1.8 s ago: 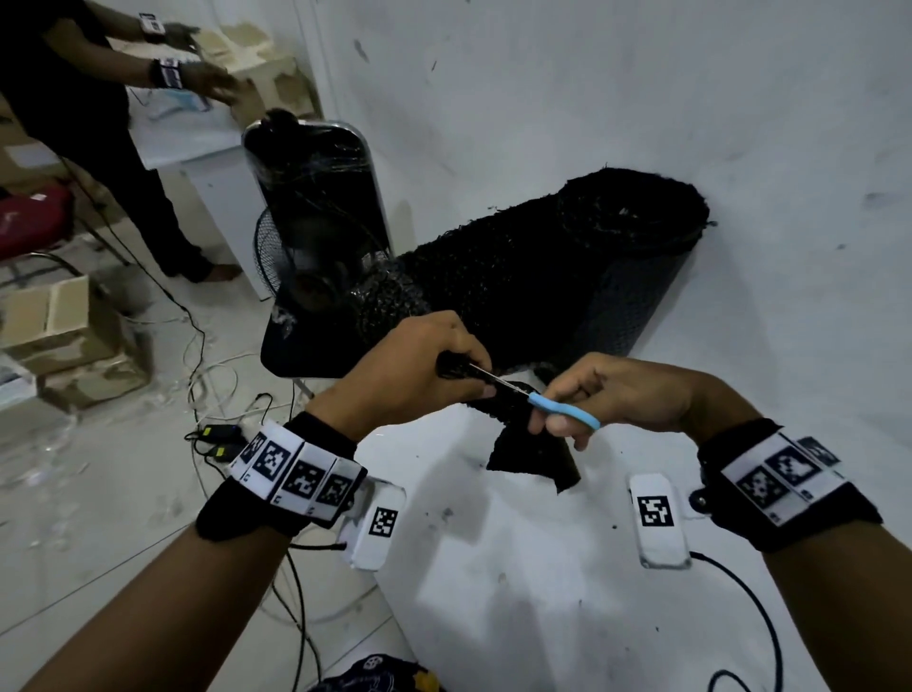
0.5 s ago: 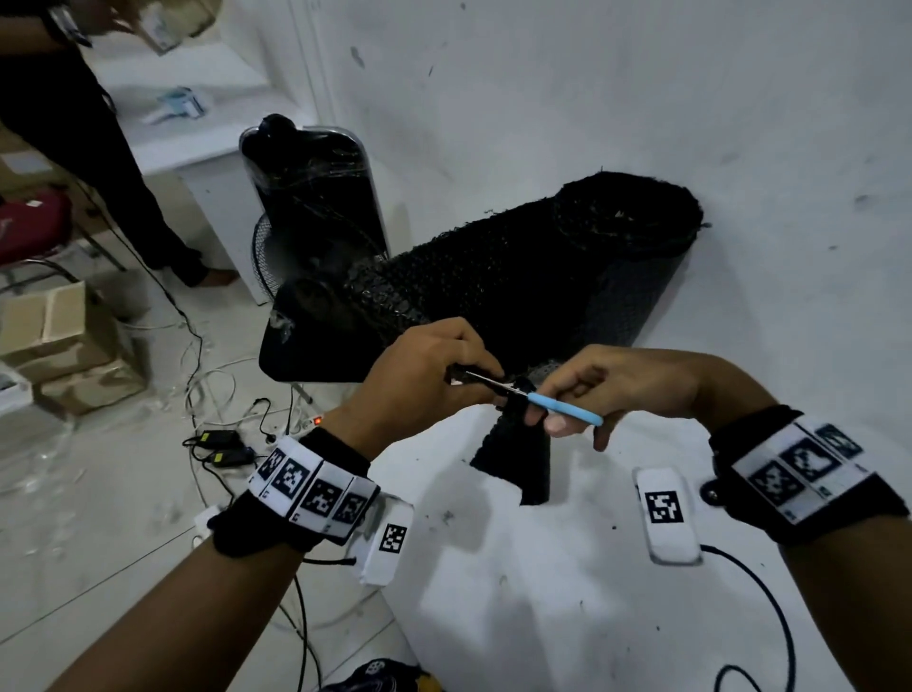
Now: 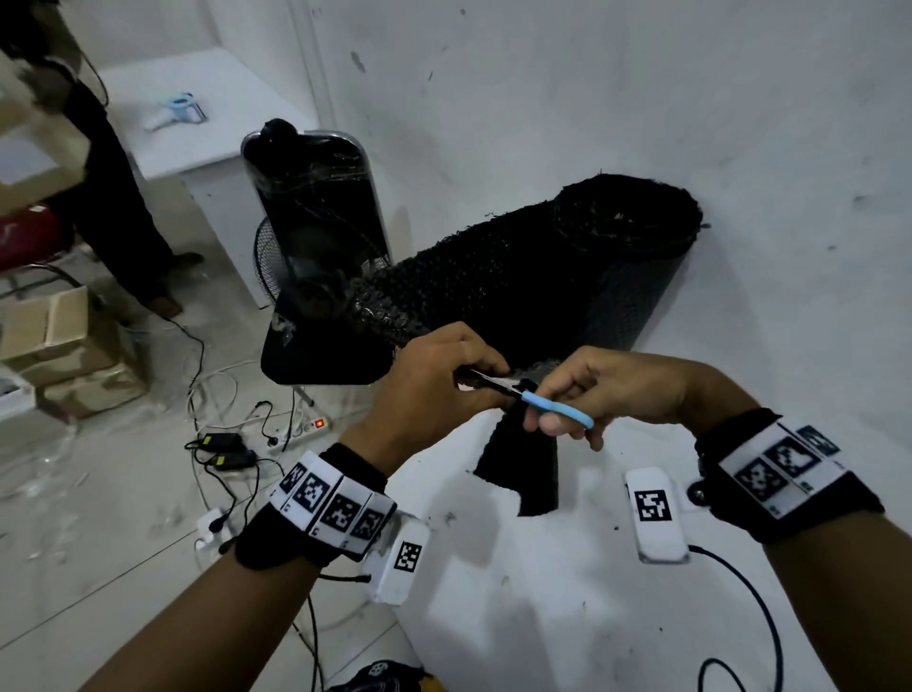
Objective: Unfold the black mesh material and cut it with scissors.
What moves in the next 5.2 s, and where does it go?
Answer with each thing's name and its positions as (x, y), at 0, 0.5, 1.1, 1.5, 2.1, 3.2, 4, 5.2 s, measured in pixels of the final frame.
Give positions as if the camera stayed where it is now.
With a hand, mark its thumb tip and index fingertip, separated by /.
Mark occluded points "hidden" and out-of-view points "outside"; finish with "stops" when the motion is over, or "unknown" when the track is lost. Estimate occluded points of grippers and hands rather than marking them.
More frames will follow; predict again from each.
left hand: (512, 400)/(503, 369) (499, 395)/(496, 381) (492, 396)/(488, 375) (507, 398)/(499, 382) (501, 400)/(491, 380) (486, 393)/(484, 371) (484, 405)/(486, 371) (478, 398)/(475, 378)

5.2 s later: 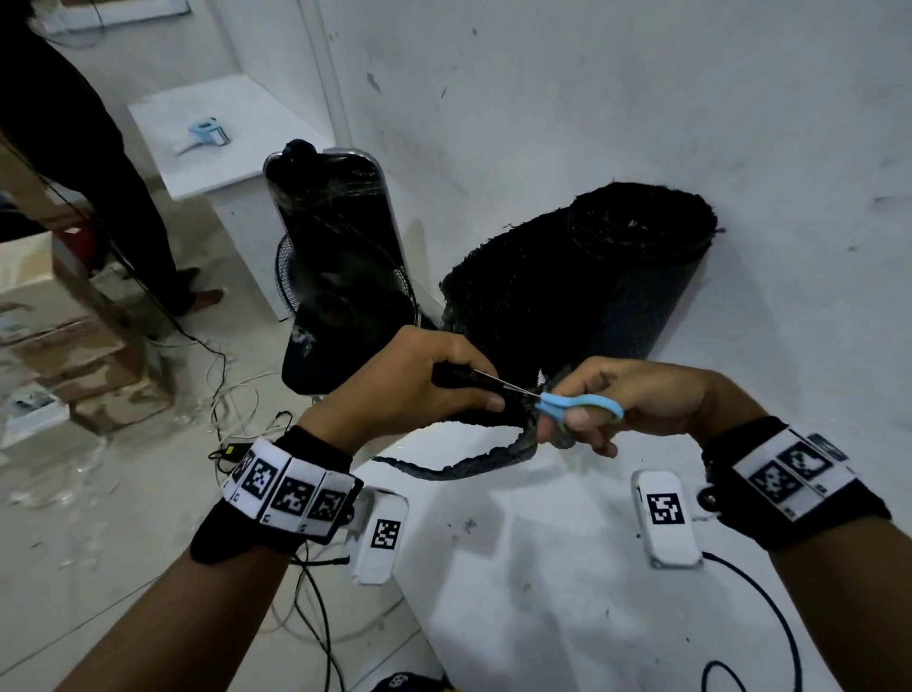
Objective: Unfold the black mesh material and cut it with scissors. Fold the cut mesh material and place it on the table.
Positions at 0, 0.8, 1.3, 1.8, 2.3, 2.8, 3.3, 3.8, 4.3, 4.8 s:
blue-handled scissors: (550, 402) (544, 378) (543, 376) (569, 502) (512, 514) (505, 495) (519, 510) (534, 525) stops
black mesh roll: (610, 280) (609, 277) (609, 279) (611, 287) (612, 286) (616, 290) (601, 298) stops
rectangular black mesh piece: hidden hidden hidden (446, 460) (448, 452) (448, 513) (668, 611) outside outside outside
left hand: (498, 403)/(495, 383) (505, 369)/(505, 397) (518, 391)/(492, 416) (477, 525)/(494, 522) (475, 522)/(498, 523) (452, 509)/(478, 469) (727, 586)/(742, 518) outside outside outside
right hand: (564, 414)/(534, 432) (553, 382)/(516, 409) (549, 404)/(534, 408) (567, 521)/(590, 517) (530, 516)/(525, 511) (511, 529)/(511, 514) (708, 634)/(713, 625) outside outside outside

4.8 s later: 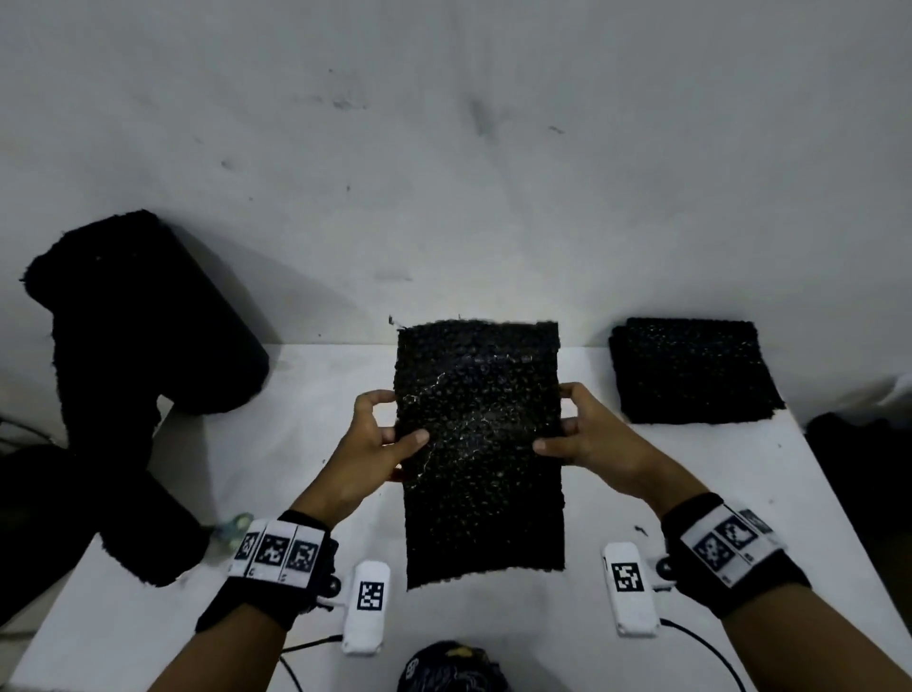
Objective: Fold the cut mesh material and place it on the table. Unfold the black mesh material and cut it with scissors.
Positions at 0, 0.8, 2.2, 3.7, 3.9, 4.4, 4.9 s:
rectangular black mesh piece: (480, 449) (593, 376) (718, 334) (707, 331) (710, 319) (687, 356) hidden
left hand: (424, 432)/(396, 398) (528, 342)/(518, 358) (687, 355)/(676, 321) (702, 371)/(667, 330) (678, 349)/(643, 317) (418, 385)/(395, 367) (147, 550)/(98, 549)
right hand: (533, 444)/(541, 399) (627, 351)/(625, 361) (726, 335)/(719, 318) (716, 329)/(716, 328) (713, 317)/(712, 313) (471, 375)/(474, 357) (192, 469)/(187, 444)

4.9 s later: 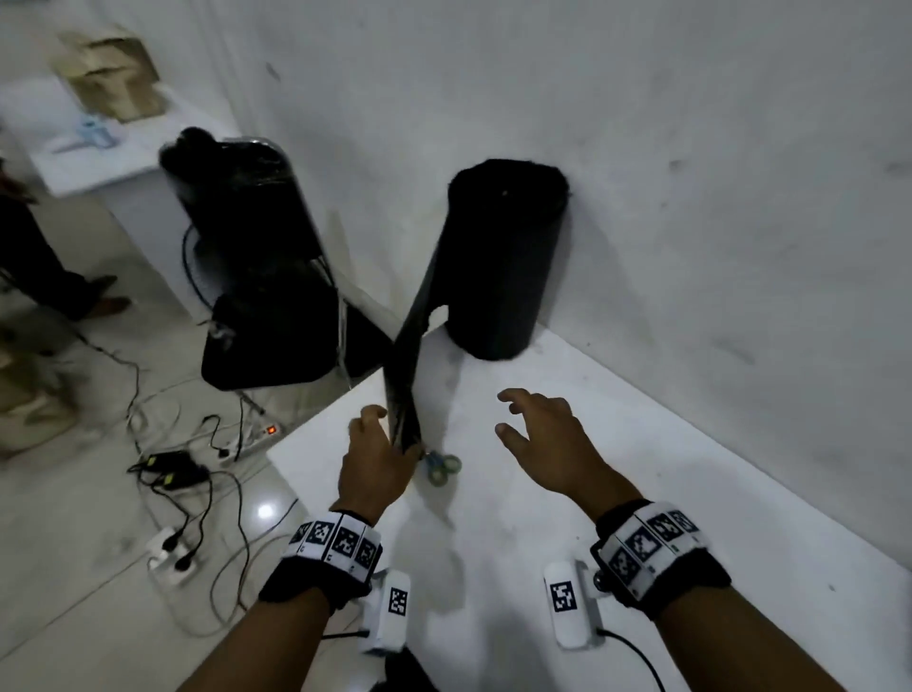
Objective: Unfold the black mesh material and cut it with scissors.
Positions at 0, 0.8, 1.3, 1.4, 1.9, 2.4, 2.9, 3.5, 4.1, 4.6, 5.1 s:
black mesh roll: (499, 260) (496, 246) (498, 239) (498, 239) (493, 241) (497, 249) (498, 249) (499, 249) (496, 255) stops
left hand: (416, 452)/(385, 423) (289, 381)/(273, 403) (217, 345)/(191, 381) (201, 340)/(193, 357) (253, 327)/(256, 323) (264, 308)/(263, 316) (253, 300)/(253, 323) (240, 318)/(235, 317) (257, 345)/(257, 335) (242, 300)/(229, 312) (363, 369)/(370, 355)
right hand: (495, 422)/(495, 394) (371, 350)/(372, 334) (344, 309)/(347, 306) (327, 304)/(334, 305) (289, 303)/(292, 300) (338, 312)/(341, 301) (336, 360)/(339, 356) (297, 418)/(287, 414) (456, 383)/(455, 364) (441, 370)/(441, 368) (409, 377)/(410, 369)

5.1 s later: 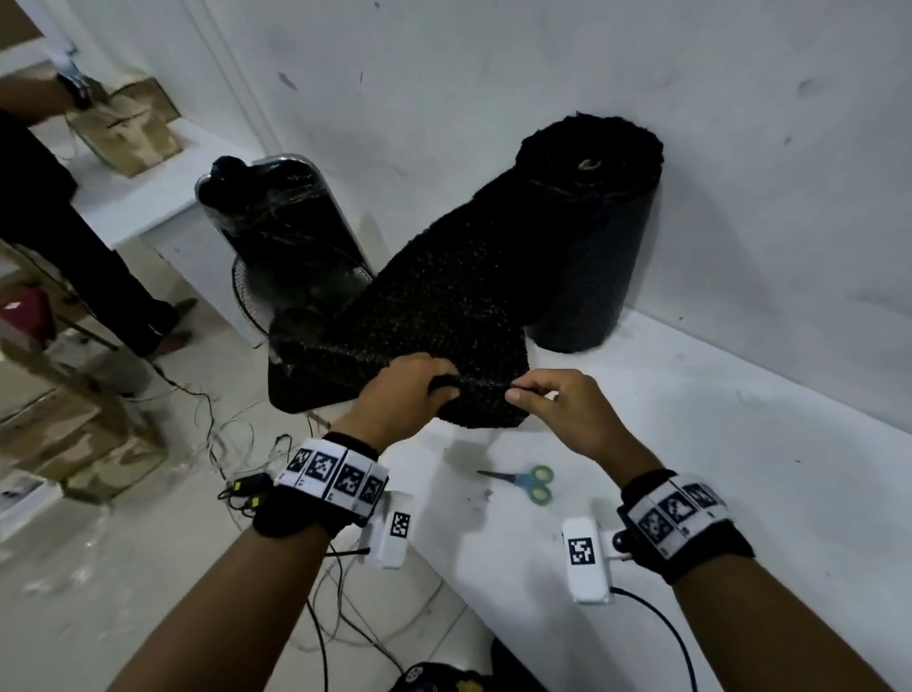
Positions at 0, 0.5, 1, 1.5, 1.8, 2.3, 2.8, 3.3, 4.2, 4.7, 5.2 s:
blue-handled scissors: (524, 481) (518, 479) (523, 480) (515, 474) (513, 467) (508, 451) (511, 439) (514, 442) (518, 437) (508, 423) (503, 409)
left hand: (454, 394)/(456, 375) (429, 429)/(432, 409) (417, 410)/(418, 395) (417, 400)/(420, 386) (417, 403)/(419, 388) (423, 398)/(424, 384) (422, 396)/(424, 380) (423, 391)/(424, 378) (428, 387)/(435, 371) (430, 384)/(437, 371) (435, 380)/(440, 364)
right hand: (509, 396)/(508, 387) (534, 485)/(533, 479) (536, 496)/(529, 489) (521, 506)/(507, 476) (521, 491)/(508, 473) (521, 476)/(506, 464) (529, 464)/(505, 460) (537, 472)/(512, 468) (543, 469)/(516, 466) (523, 457)/(511, 453) (528, 445)/(514, 445)

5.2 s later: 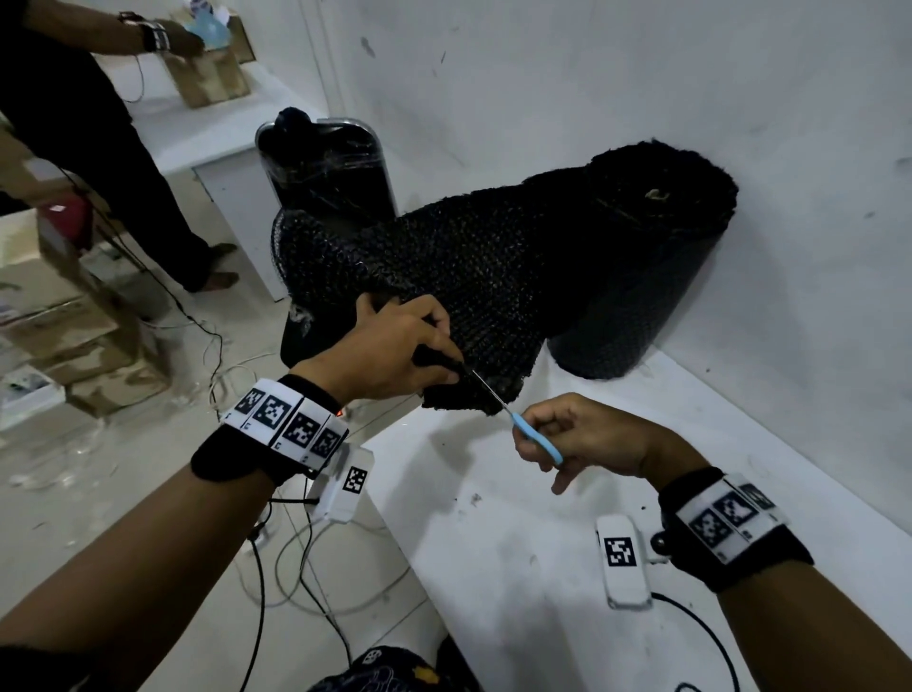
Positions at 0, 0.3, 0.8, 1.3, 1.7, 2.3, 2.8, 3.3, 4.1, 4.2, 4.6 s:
blue-handled scissors: (519, 419) (519, 409) (526, 409) (525, 393) (528, 389) (523, 386) (539, 388) stops
left hand: (456, 374)/(464, 359) (461, 377)/(468, 358) (468, 374)/(472, 354) (479, 372)/(474, 350) (484, 371)/(485, 351) (494, 372)/(492, 346) (498, 365)/(501, 349) (507, 377)/(506, 339) (508, 378)/(511, 351) (505, 375)/(510, 338) (500, 373)/(500, 352)
right hand: (535, 460)/(521, 457) (523, 443)/(518, 447) (532, 442)/(523, 443) (527, 422)/(525, 430) (524, 415)/(525, 425) (531, 417)/(519, 417) (540, 416)/(528, 415) (543, 418)/(535, 417) (538, 409)/(528, 415) stops

